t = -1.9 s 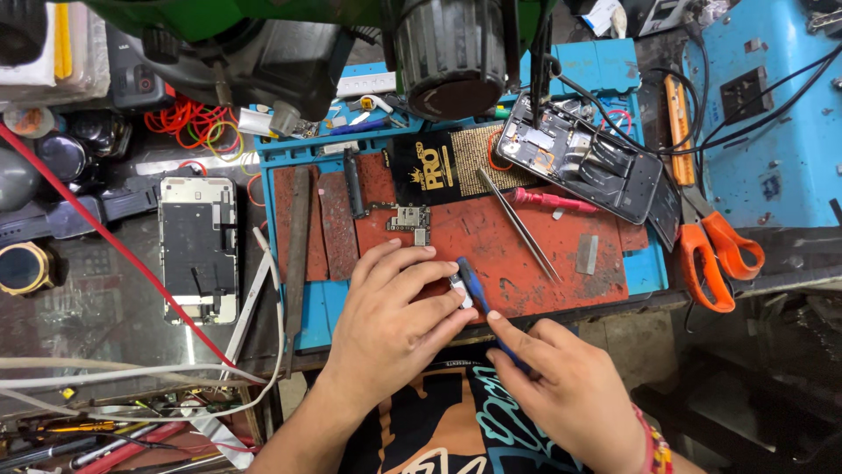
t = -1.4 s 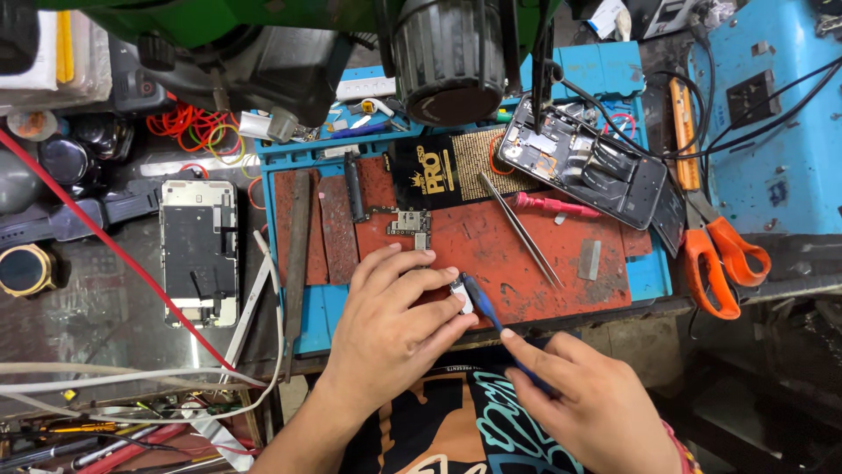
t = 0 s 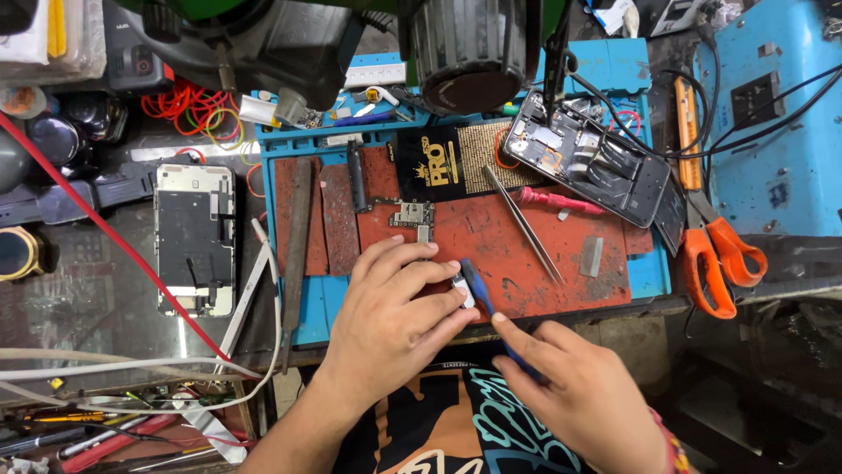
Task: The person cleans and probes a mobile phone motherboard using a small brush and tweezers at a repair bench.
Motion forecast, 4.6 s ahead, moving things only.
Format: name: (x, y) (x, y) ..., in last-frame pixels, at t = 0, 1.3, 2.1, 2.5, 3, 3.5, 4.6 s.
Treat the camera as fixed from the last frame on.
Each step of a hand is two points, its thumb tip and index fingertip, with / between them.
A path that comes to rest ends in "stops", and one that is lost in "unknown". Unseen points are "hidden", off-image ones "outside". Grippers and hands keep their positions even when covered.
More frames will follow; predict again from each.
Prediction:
left hand: (472, 317)/(459, 298) (471, 320)/(460, 300) (471, 319)/(457, 298) (470, 316)/(457, 297) (470, 318)/(457, 299) (470, 318)/(457, 299) (465, 308)/(452, 260)
right hand: (508, 373)/(501, 319) (507, 376)/(499, 321) (503, 375)/(495, 319) (503, 376)/(496, 322) (506, 375)/(498, 321) (507, 378)/(499, 324) (512, 357)/(522, 310)

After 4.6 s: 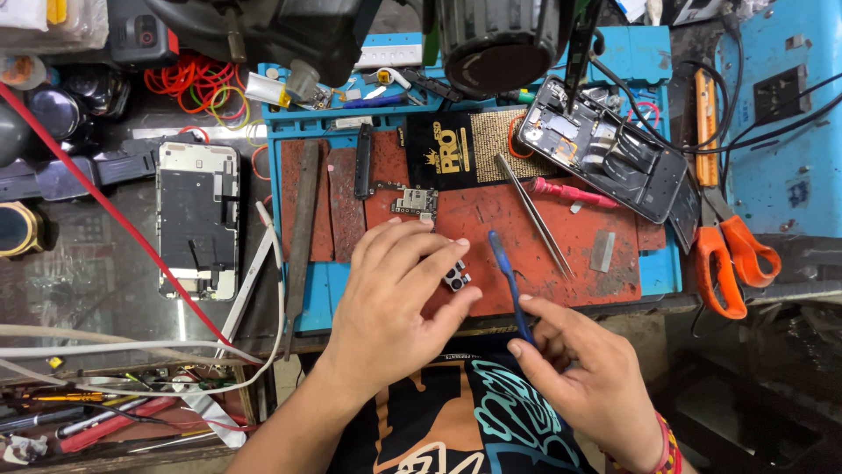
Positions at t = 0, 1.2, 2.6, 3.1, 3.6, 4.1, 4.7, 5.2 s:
blue toothbrush: (522, 323) (570, 262) (504, 288) (561, 294) (527, 328) (523, 332) (518, 331) (526, 336)
small phone camera module: (455, 275) (472, 263) (474, 265) (476, 270) (472, 282) stops
left hand: (473, 295)/(462, 245) (456, 289)/(470, 254) (468, 301)/(467, 282) (471, 295)/(480, 238) (478, 301)/(469, 277) (482, 307)/(462, 276) (483, 306)/(471, 279) (483, 307)/(470, 280)
right hand: (518, 348)/(529, 300) (568, 293)/(582, 249) (499, 290)/(487, 264) (551, 312)/(552, 263) (525, 350)/(522, 298) (515, 357)/(506, 296) (513, 365)/(502, 298) (522, 367)/(508, 303)

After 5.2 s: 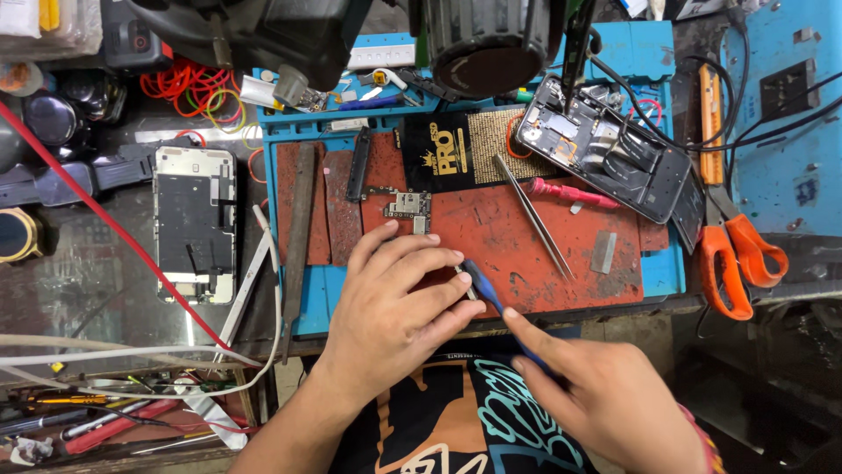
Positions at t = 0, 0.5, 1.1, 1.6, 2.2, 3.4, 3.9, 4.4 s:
blue toothbrush: (521, 340) (508, 333) (517, 335) (517, 338) (517, 336) (511, 333) (511, 334) (538, 321)
right hand: (517, 371)/(503, 306) (510, 363)/(502, 301) (511, 365)/(497, 299) (508, 370)/(494, 303) (507, 369)/(496, 302) (507, 366)/(493, 299) (509, 370)/(494, 303) (531, 356)/(536, 288)

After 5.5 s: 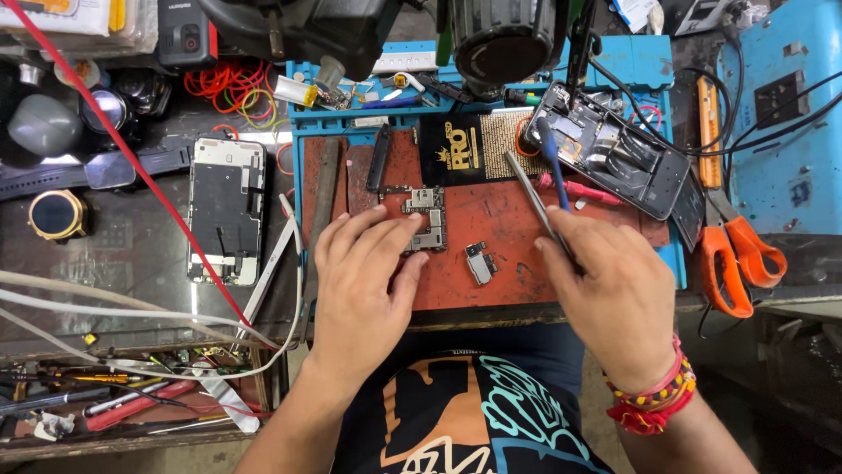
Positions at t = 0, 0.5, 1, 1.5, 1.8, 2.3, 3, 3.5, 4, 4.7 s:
phone motherboard: (428, 217) (426, 235) (436, 247) stops
metal tweezers: (541, 209) (577, 266) (524, 318) (538, 318) (537, 315) stops
left hand: (421, 258)/(414, 218) (425, 284)/(404, 230) (434, 301)/(410, 247) (451, 301)/(442, 262) unknown
right hand: (544, 243)/(556, 215) (562, 266)/(574, 243) (501, 306)/(511, 299) (495, 306)/(515, 306) stops

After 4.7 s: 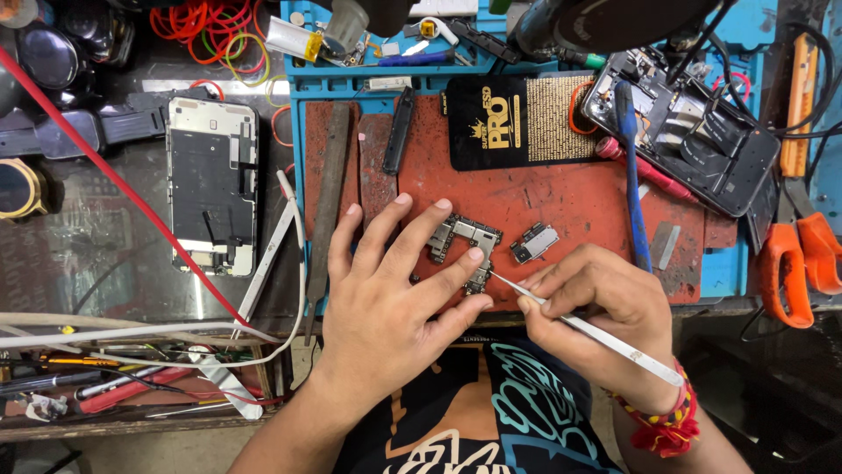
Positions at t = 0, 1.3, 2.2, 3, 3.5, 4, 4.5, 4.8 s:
right hand: (524, 306)/(554, 311) (523, 297)/(551, 277) (516, 297)/(557, 254) (508, 292)/(535, 285) (505, 292)/(533, 292) (507, 291)/(538, 293) (511, 293)/(541, 296) (503, 292)/(533, 295)

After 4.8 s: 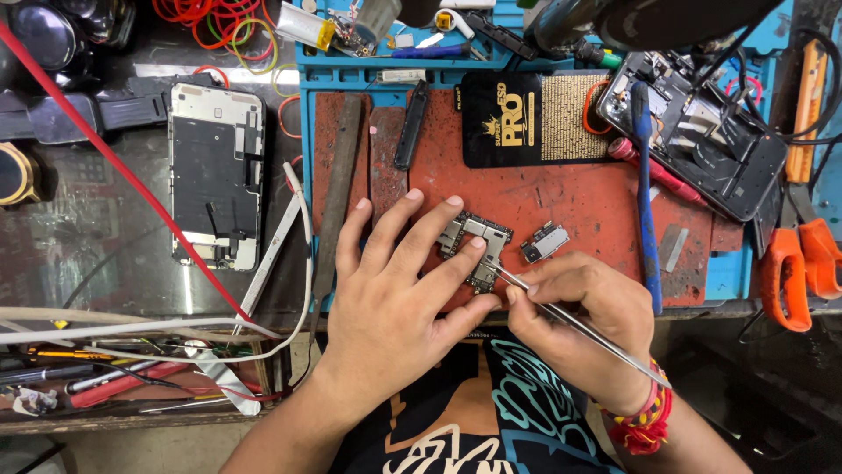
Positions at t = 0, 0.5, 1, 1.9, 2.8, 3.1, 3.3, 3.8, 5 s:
metal tweezers: (580, 325) (590, 324) (607, 315) (616, 310) (645, 314) (700, 341) (659, 347) (591, 337) (581, 327)
left hand: (491, 302)/(475, 247) (493, 303)/(473, 247) (489, 305)/(475, 250) (486, 307)/(482, 250) (461, 303)/(483, 246) (464, 301)/(484, 250) (468, 300)/(485, 253) (494, 318)/(478, 243) (491, 315)/(475, 244)
right hand: (511, 290)/(543, 294) (520, 291)/(550, 293) (543, 284)/(566, 283) (551, 279)/(576, 275) (590, 289)/(610, 281) (630, 309)/(656, 303) (593, 318)/(619, 317) (522, 314)/(563, 268) (512, 298)/(538, 270)

